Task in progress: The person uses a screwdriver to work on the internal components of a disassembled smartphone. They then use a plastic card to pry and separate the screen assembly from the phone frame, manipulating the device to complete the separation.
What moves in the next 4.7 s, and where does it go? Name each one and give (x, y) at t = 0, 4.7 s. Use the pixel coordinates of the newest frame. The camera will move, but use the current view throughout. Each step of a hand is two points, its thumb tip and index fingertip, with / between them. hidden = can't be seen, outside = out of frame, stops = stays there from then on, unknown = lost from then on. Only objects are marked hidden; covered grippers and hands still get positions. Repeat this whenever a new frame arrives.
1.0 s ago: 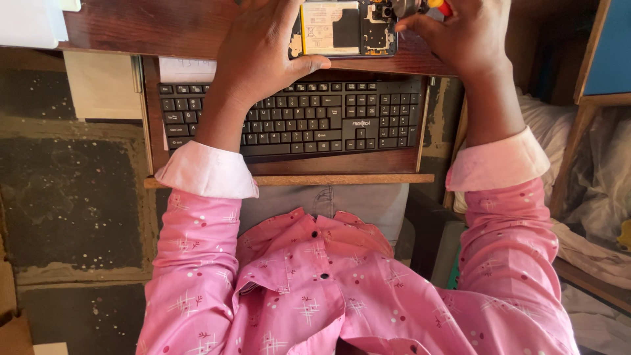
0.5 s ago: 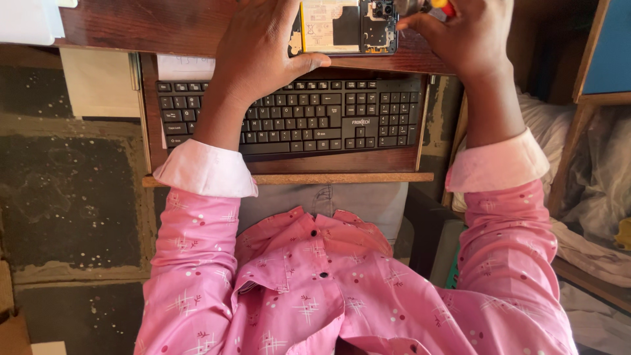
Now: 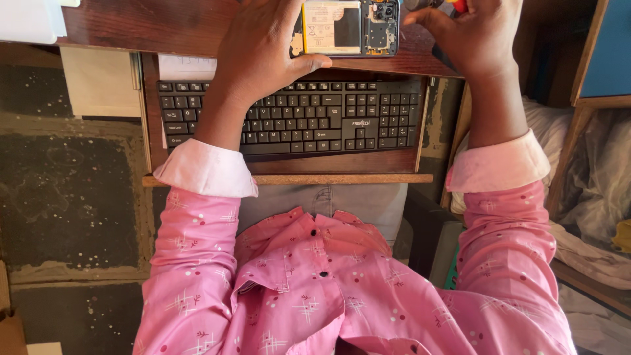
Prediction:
right hand: (415, 22)/(445, 1) outside

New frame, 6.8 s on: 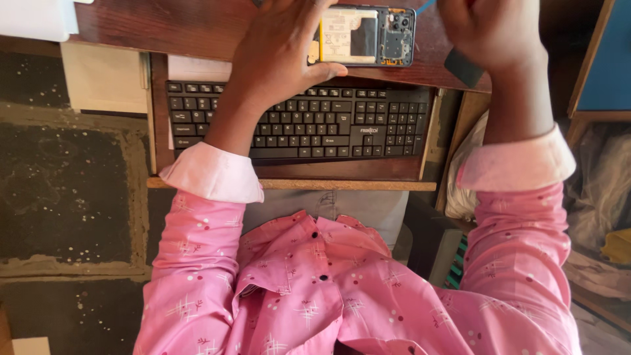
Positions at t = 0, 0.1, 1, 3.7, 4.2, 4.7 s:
red and yellow screwdriver: hidden (454, 13) hidden (435, 24) hidden hidden
left hand: (341, 71)/outside (340, 71)/outside (338, 72)/(326, 2) (338, 72)/(322, 8) (339, 76)/outside (340, 75)/outside

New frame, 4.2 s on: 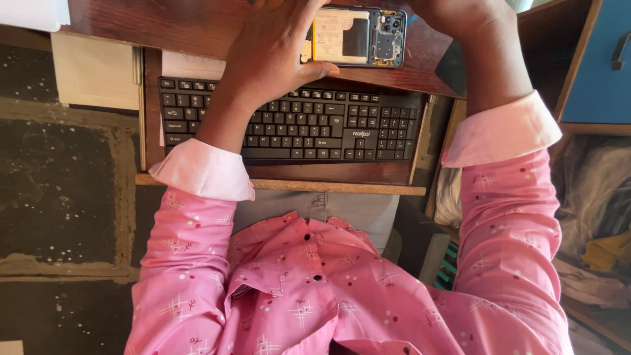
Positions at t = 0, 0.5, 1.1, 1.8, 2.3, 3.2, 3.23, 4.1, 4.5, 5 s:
red and yellow screwdriver: hidden hidden (439, 25) (435, 25) (429, 25) (429, 21) (432, 22) (431, 22) (423, 48) (412, 39)

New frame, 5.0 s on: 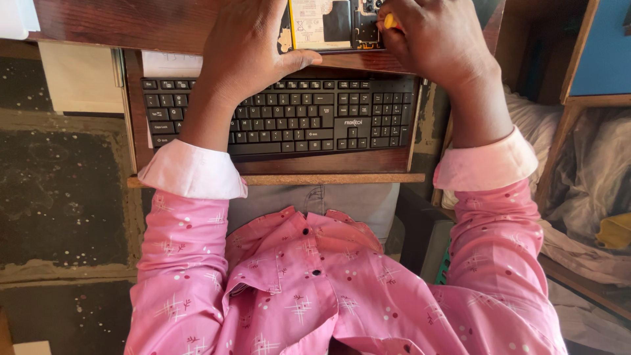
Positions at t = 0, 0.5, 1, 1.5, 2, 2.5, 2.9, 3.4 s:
red and yellow screwdriver: (390, 22) (377, 21) (381, 16) (392, 17) (379, 23) (378, 24) (395, 14) (397, 29)
right hand: (392, 27)/(395, 22) (379, 30)/(386, 11) (383, 24)/(386, 9) (384, 27)/(391, 15) (384, 32)/(385, 12) (381, 29)/(380, 4) (387, 24)/(391, 8) (391, 32)/(391, 26)

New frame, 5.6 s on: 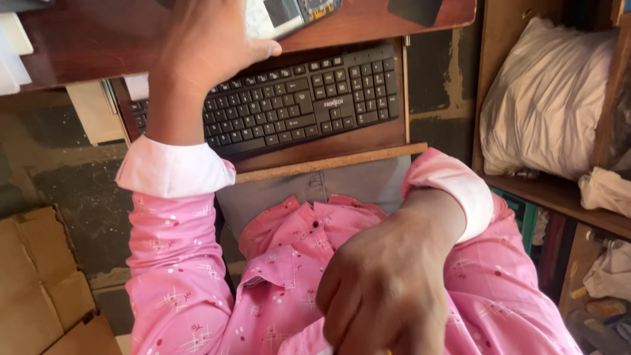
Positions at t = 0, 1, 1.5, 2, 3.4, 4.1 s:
opened smartphone: (279, 12) (289, 45) (287, 48) (278, 48) (325, 60) (336, 79)
red and yellow screwdriver: hidden (345, 113) (351, 92) (371, 44) hidden hidden
left hand: (275, 50)/outside (268, 59)/(271, 56) (266, 49)/(268, 46) (256, 48)/(259, 44) (293, 78)/(314, 93) (285, 75)/(348, 107)
right hand: outside/(403, 327) (339, 82)/(327, 79) (363, 60)/(347, 49) (388, 56)/(411, 49) (324, 82)/(305, 15) (375, 62)/(381, 29)

